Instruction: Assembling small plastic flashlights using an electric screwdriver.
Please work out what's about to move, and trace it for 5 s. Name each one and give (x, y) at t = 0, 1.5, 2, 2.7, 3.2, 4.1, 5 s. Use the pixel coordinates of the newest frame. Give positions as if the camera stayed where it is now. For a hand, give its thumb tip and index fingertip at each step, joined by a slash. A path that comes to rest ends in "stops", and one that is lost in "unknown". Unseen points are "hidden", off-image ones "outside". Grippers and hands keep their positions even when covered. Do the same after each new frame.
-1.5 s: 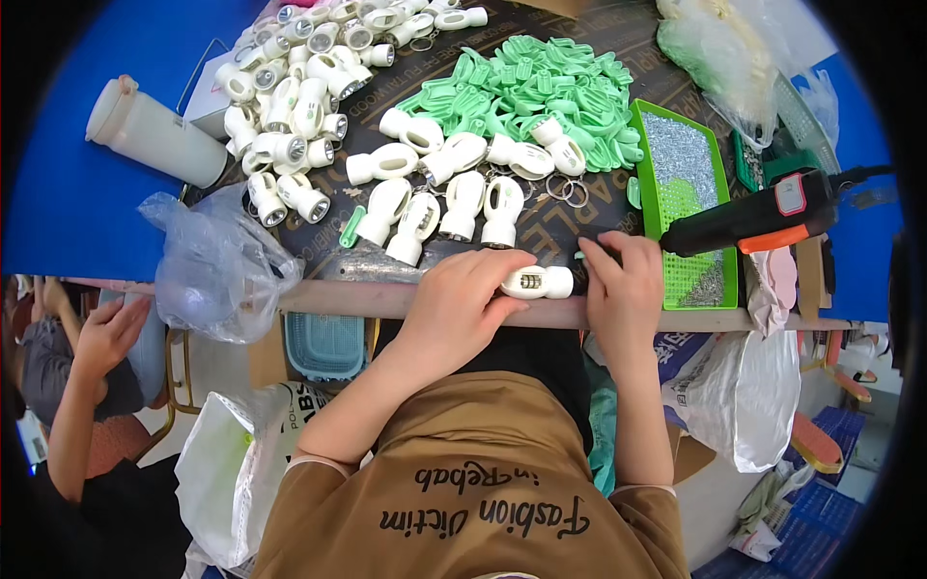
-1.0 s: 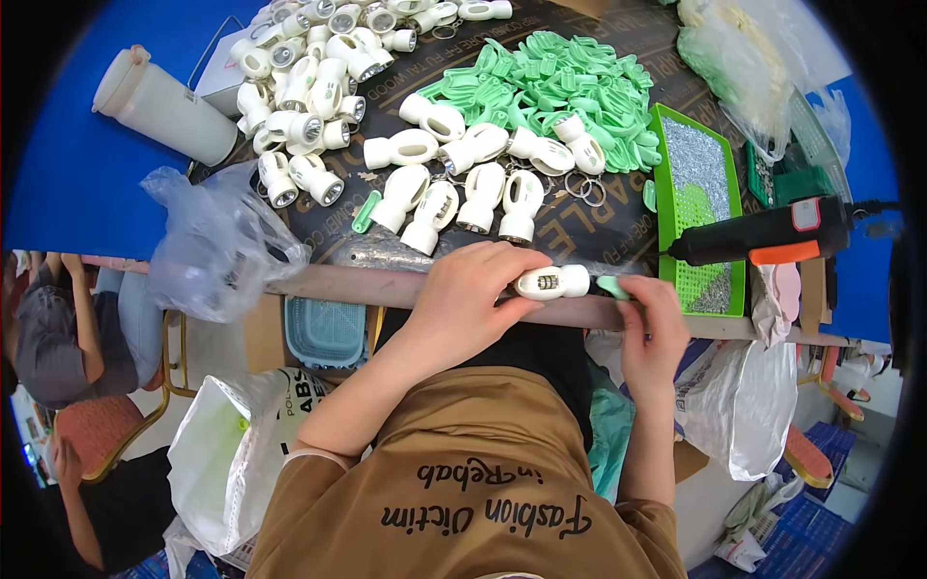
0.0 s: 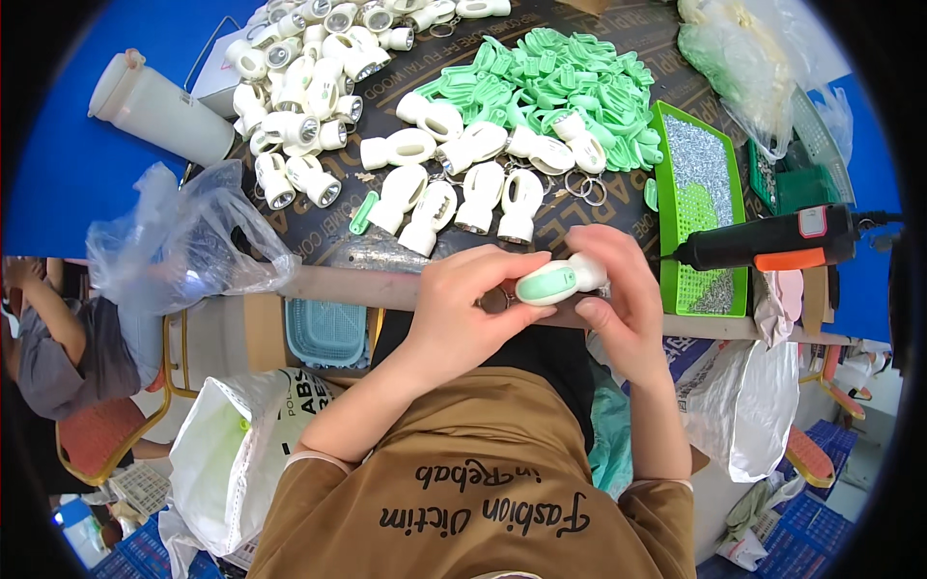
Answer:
white plastic flashlight: (562, 279) (537, 274) (542, 275) (535, 274) (539, 274) (546, 274) (546, 272)
black and orange electric screwdriver: (768, 240) (790, 276) (826, 311) (806, 281) (802, 275) (766, 289) (758, 285)
left hand: (545, 307)/(541, 263) (550, 313)/(554, 240) (555, 312)/(561, 241) (546, 301)/(551, 239) unknown
right hand: (576, 295)/(579, 247) (769, 305)/(772, 225) (856, 374)/(839, 254) (821, 286)/(798, 233) (817, 278)/(794, 230) (868, 427)/(800, 178) (854, 456)/(757, 161)

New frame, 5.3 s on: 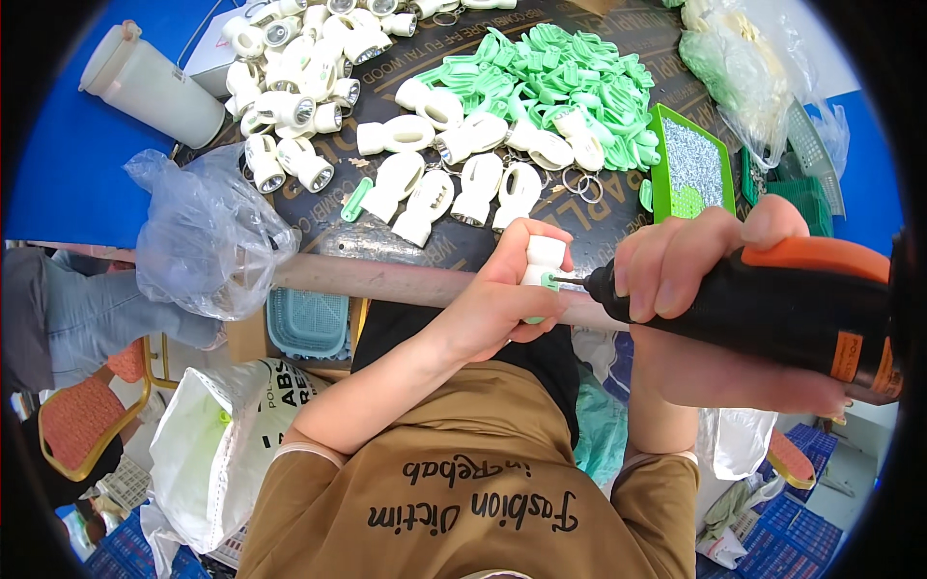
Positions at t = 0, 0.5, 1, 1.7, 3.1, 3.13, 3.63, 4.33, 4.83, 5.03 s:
white plastic flashlight: (542, 268) (543, 269) (543, 271) (547, 279) (590, 364) (589, 360) (598, 332) (583, 286) (590, 309) (595, 314)
mint green battery cover: (547, 284) (549, 284) (549, 287) (549, 294) (582, 401) (581, 401) (585, 314) (562, 309) (564, 329) (561, 318)
black and orange electric screwdriver: (760, 304) (755, 324) (755, 311) (750, 358) (784, 353) (785, 353) (774, 333) (766, 330) stops
left hand: (564, 305)/(564, 240) (566, 307)/(565, 243) (566, 311)/(560, 246) (559, 317)/(571, 253) (598, 437)/(631, 310) (597, 433)/(630, 308) (565, 333)/(628, 278) (589, 330)/(590, 255) (562, 310)/(611, 272) (563, 291)/(611, 262)
right hand: (825, 454)/(760, 218) (813, 434)/(738, 252) (818, 407)/(775, 216) (790, 471)/(753, 289) (827, 446)/(831, 305) (828, 441)/(829, 302) (816, 402)/(795, 282) (804, 398)/(775, 277) (797, 394)/(765, 274) (796, 389)/(764, 271)

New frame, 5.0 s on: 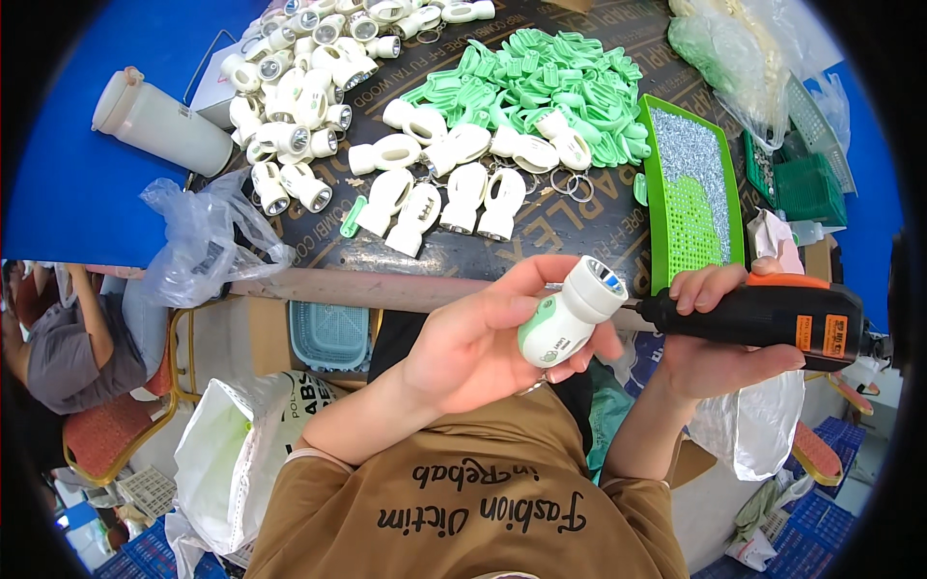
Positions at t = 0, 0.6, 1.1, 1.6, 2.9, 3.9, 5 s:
white plastic flashlight: (572, 311) (546, 287) (551, 313) (547, 314) (550, 328) (544, 319) (551, 346)
mint green battery cover: (537, 317) hidden hidden hidden hidden hidden (525, 355)
black and orange electric screwdriver: (760, 316) (752, 315) (753, 317) (751, 319) hidden (747, 316) (751, 284)
left hand: (534, 290)/(590, 258) (545, 298)/(570, 276) (553, 297)/(592, 311) (551, 327)/(587, 309) (556, 372)/(573, 318) (554, 366)/(568, 305) (531, 339)/(533, 283)

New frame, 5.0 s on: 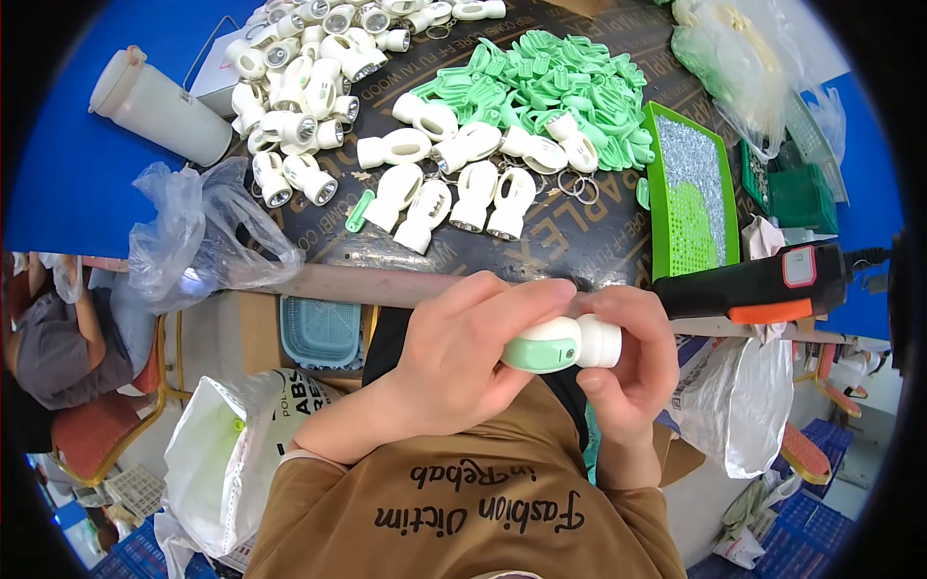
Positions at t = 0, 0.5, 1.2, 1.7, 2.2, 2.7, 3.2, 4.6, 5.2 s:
white plastic flashlight: (565, 345) (568, 358) (574, 379) (555, 346) (541, 275) (540, 281) stops
mint green battery cover: (540, 353) (543, 353) (546, 367) (534, 359) (549, 289) (549, 298) (540, 300) (544, 306) (540, 308)
black and orange electric screwdriver: (752, 289) (752, 289) (752, 289) (752, 289) (752, 289) (766, 334) (699, 391) (684, 372) (749, 372)
left hand: (542, 338)/(555, 283) (563, 375)/(552, 313) (573, 380)/(558, 339) (561, 400)/(564, 289) (562, 309)/(554, 238) (573, 316)/(563, 245) (556, 322)/(554, 250) (552, 314)/(552, 249) (562, 326)/(558, 239)
right hand: (565, 380)/(598, 307) (574, 397)/(603, 322) (545, 450)/(611, 355) (579, 370)/(599, 308) (745, 337)/(771, 254) (775, 404)/(784, 276) (745, 458)/(780, 373) (728, 436)/(755, 356) (812, 426)/(825, 335)

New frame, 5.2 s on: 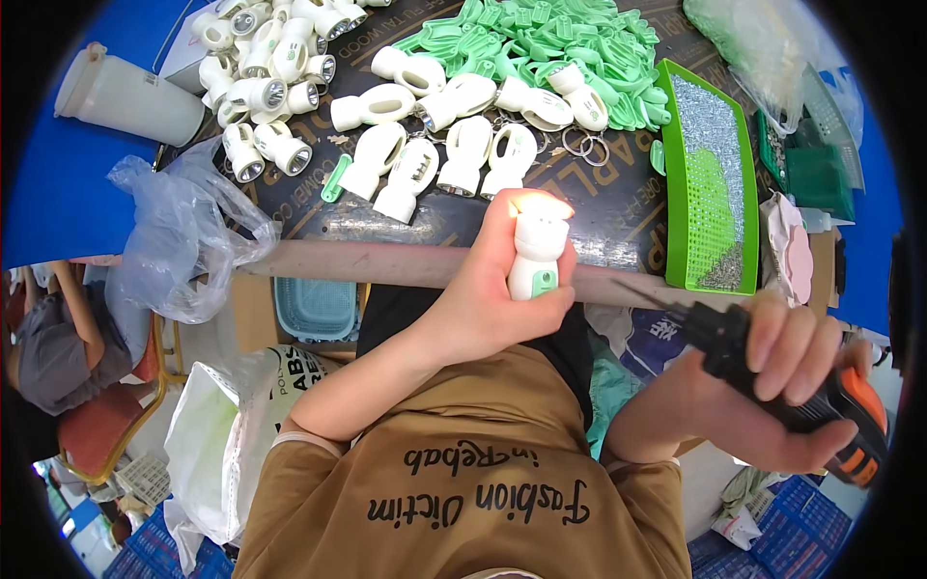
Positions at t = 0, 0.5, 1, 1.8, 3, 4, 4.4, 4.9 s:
white plastic flashlight: (537, 256) (561, 319) (588, 329) (580, 293) (540, 283) hidden hidden hidden
black and orange electric screwdriver: (782, 379) (782, 279) (791, 215) stops
white plastic flashlight: (510, 158) (510, 158) (510, 158) (510, 158) (510, 158) (510, 158) (493, 139) (464, 108)
mint green battery cover: (658, 158) (658, 158) (658, 158) (658, 158) (658, 158) hidden hidden (609, 284)
left hand: (568, 304)/(565, 205) (593, 369)/(610, 271) (586, 311)/(604, 219) (575, 328)/(594, 233) (536, 319)/(561, 243) (406, 318)/(432, 300) (500, 189)/(537, 185) (476, 116)/(498, 88)
right hand: (837, 446)/(863, 345) (799, 324)/(807, 220) (631, 346)/(628, 269) (594, 315)/(599, 248) (606, 230)/(616, 193) (627, 197)/(634, 168) (627, 242)/(612, 209) (616, 291)/(622, 273)

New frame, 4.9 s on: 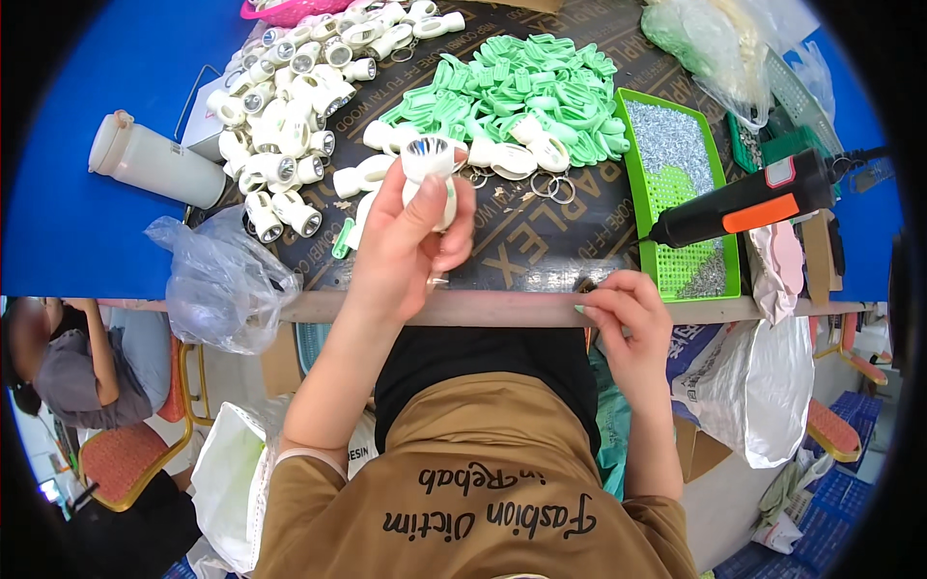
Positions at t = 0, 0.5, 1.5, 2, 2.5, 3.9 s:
white plastic flashlight: (429, 178) (542, 276) (542, 280) (524, 284) (523, 286) (515, 289)
mint green battery cover: (581, 308) (595, 296) (510, 286) (511, 286) (498, 286) (492, 291)
left hand: (435, 185)/(455, 155) (524, 293)/(537, 252) (526, 304)/(528, 268) (522, 308)/(525, 269) (512, 303)/(522, 271) (516, 308)/(513, 278)
right hand: (594, 314)/(596, 297) (606, 312)/(606, 282) (549, 302)/(533, 280) (539, 298)/(532, 278) (539, 315)/(520, 290) (543, 302)/(516, 287)

